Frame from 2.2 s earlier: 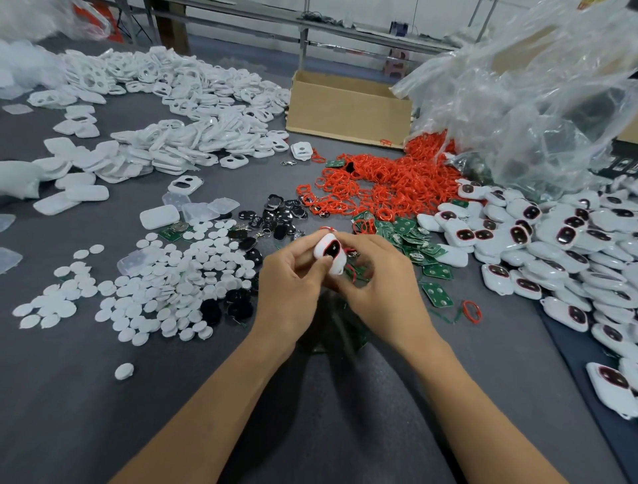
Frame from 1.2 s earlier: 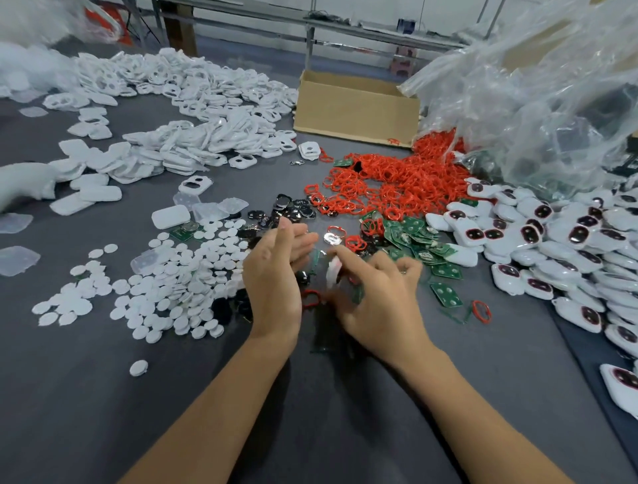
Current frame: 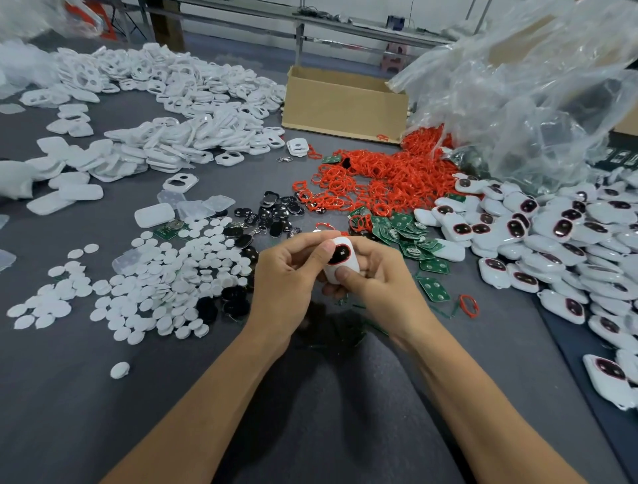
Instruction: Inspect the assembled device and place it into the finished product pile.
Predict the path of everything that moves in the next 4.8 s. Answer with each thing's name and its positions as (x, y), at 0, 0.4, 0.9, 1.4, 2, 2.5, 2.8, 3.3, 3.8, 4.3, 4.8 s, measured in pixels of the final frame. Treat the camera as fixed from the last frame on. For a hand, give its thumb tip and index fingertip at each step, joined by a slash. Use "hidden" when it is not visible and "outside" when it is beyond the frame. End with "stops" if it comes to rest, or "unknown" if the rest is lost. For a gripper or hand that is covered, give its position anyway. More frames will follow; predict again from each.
assembled white device with red-rimmed black face: (341, 259) (331, 245) (329, 246) (340, 242) (330, 264) (339, 242) (340, 240) (339, 254) (336, 253) hidden hidden
left hand: (329, 244)/(341, 234) (307, 237)/(320, 244) (313, 253)/(325, 268) (271, 222)/(297, 235) (266, 224)/(291, 235) (291, 233)/(308, 234) (300, 242)/(314, 232) (318, 249)/(331, 233) (317, 246)/(329, 231) (307, 238)/(302, 224) unknown
right hand: (336, 272)/(323, 246) (328, 258)/(334, 227) (317, 256)/(326, 224) (327, 256)/(333, 228) (321, 271)/(324, 248) (334, 257)/(340, 227) (338, 258)/(346, 227) (339, 269)/(326, 254) (334, 268)/(323, 255) (439, 218)/(429, 202) (196, 177)/(181, 170)

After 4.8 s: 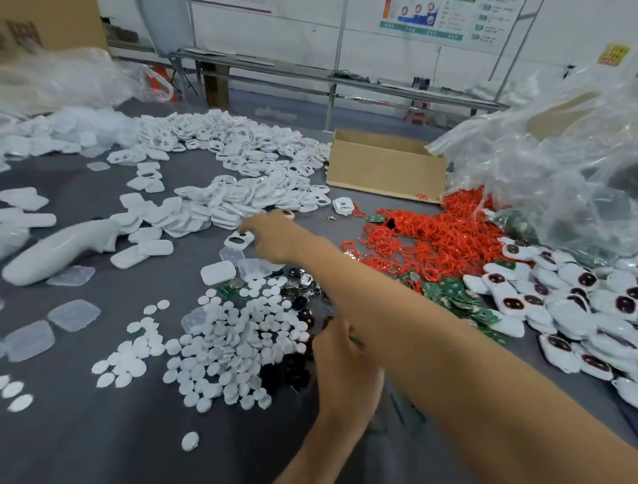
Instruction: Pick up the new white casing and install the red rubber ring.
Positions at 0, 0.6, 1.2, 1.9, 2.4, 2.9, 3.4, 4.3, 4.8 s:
white front casing: (238, 240) (324, 243) (366, 321) (379, 326) (378, 328) (379, 320) (388, 326) (401, 336) (405, 336)
red rubber ring: hidden hidden hidden hidden (396, 300) (395, 324) (395, 322) (401, 322) (406, 320)
right hand: (258, 239)/(244, 231) (307, 247)/(324, 261) (447, 298)/(432, 290) (418, 289)/(411, 284) (395, 296)/(398, 294) (399, 329)/(395, 329) (389, 335)/(390, 310) (404, 333)/(398, 313) (405, 333)/(409, 316)

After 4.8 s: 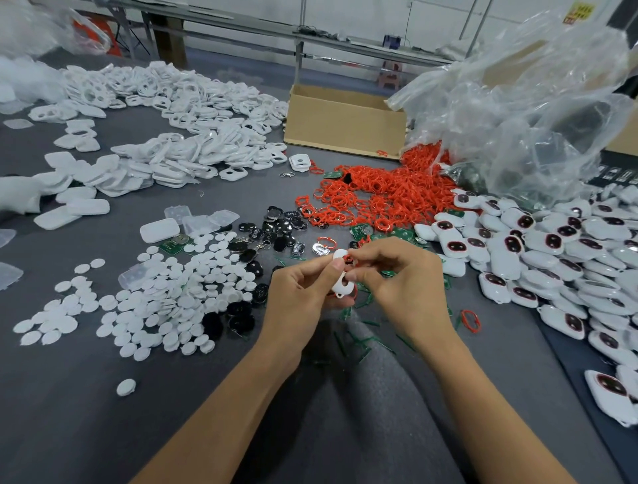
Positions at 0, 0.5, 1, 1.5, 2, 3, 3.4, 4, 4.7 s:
white front casing: (342, 272) (335, 274) (347, 278) (335, 269) (334, 270) (327, 272) stops
red rubber ring: (348, 260) (338, 260) (351, 267) (342, 259) (342, 261) (334, 260) (329, 262) hidden hidden
left hand: (343, 262)/(352, 252) (335, 258)/(347, 252) (348, 272)/(356, 264) (341, 266)/(346, 263) (340, 267)/(342, 264) (334, 267)/(342, 253) (325, 259)/(338, 253) (331, 261)/(347, 253) (335, 258)/(348, 255)
right hand: (349, 274)/(349, 255) (340, 267)/(335, 250) (350, 267)/(352, 257) (344, 267)/(345, 247) (344, 266)/(343, 250) (337, 268)/(338, 251) (337, 268)/(334, 245) (338, 271)/(337, 259) (339, 270)/(337, 255)

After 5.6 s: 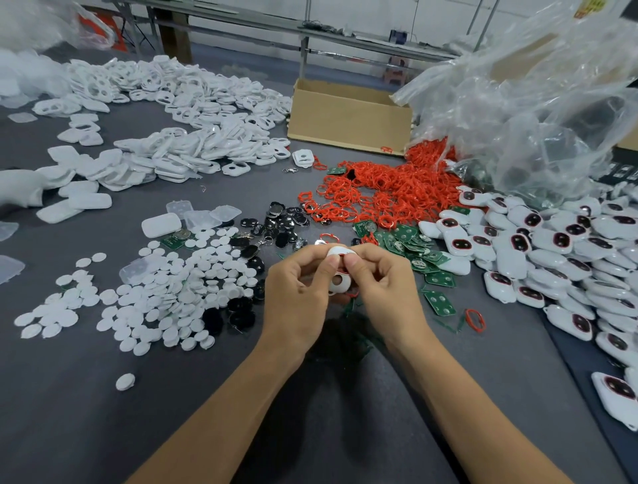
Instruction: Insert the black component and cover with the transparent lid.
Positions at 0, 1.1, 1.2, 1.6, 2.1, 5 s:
white front casing: (340, 270) (338, 275) (351, 293) (349, 301) (340, 276) hidden
left hand: (334, 256)/(346, 249) (328, 274)/(345, 262) (328, 282)/(348, 284) (328, 289)/(334, 301) (333, 270)/(337, 255) (319, 287)/(330, 282)
right hand: (344, 256)/(331, 257) (328, 220)/(327, 234) (291, 239)/(287, 238) (281, 257)/(271, 246) (353, 265)/(346, 241) (259, 252)/(255, 256)

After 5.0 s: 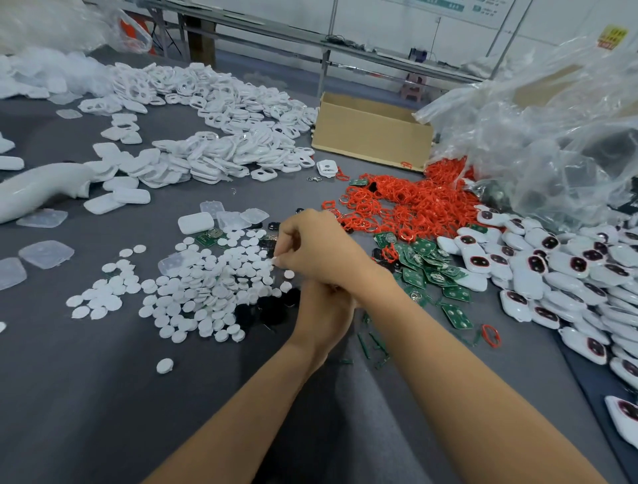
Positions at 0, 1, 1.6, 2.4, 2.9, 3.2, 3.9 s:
white front casing: hidden (356, 278) (358, 279) (349, 279) (363, 288) (365, 288) (368, 285)
black oval insert: hidden (348, 272) (353, 273) (338, 279) (353, 287) (357, 288) (360, 280)
small white round button: (274, 261) (372, 281) (366, 281) (358, 278) hidden hidden hidden
left hand: (341, 293)/(354, 289) (355, 276)/(365, 275) (359, 279)/(370, 271) (356, 284)/(359, 265) (375, 294)/(382, 278) (369, 304)/(379, 279) (368, 286)/(384, 275)
right hand: (288, 256)/(284, 259) (376, 283)/(373, 280) (368, 281)/(368, 278) (388, 272)/(379, 267) (373, 289)/(363, 268) stops

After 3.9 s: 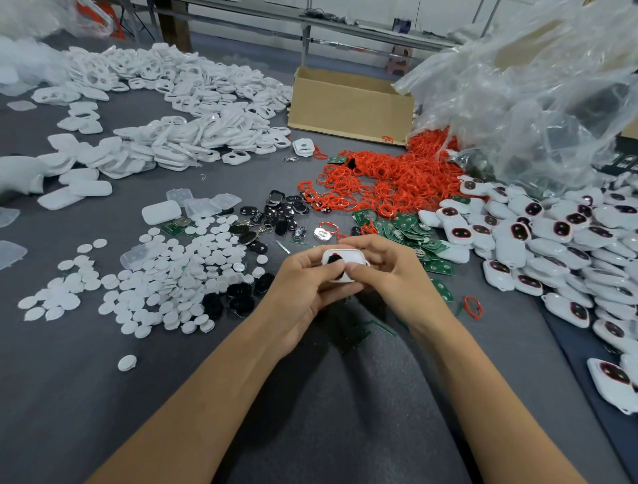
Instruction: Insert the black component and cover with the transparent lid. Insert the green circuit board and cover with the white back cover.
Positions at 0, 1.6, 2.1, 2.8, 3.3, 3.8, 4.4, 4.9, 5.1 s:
white front casing: (344, 263) (331, 263) (329, 261) (330, 261) (336, 265) (332, 264) (336, 263) (328, 258) (326, 257)
black oval insert: (335, 259) (322, 263) (323, 263) (327, 264) (331, 265) (328, 264) (327, 261) (318, 254) (317, 253)
transparent lid: hidden (288, 171) (337, 259) (331, 261) (336, 265) (332, 264) (335, 261) (327, 257) (326, 256)
green circuit board: (443, 291) (443, 291) (443, 291) (443, 291) (443, 291) (443, 291) (443, 291) (439, 279) (437, 275)
left hand: (344, 265)/(359, 252) (343, 268)/(333, 253) (351, 280)/(338, 249) (350, 281)/(342, 246) (353, 286)/(345, 249) (350, 282)/(344, 248) (338, 269)/(341, 253) (323, 252)/(332, 244) (325, 255)/(333, 243)
right hand: (345, 269)/(338, 247) (283, 155)/(285, 162) (341, 238)/(342, 241) (340, 262)/(336, 253) (350, 258)/(351, 257) (351, 260)/(350, 257) (338, 262)/(333, 254) (391, 251)/(391, 238) (424, 293)/(437, 278)

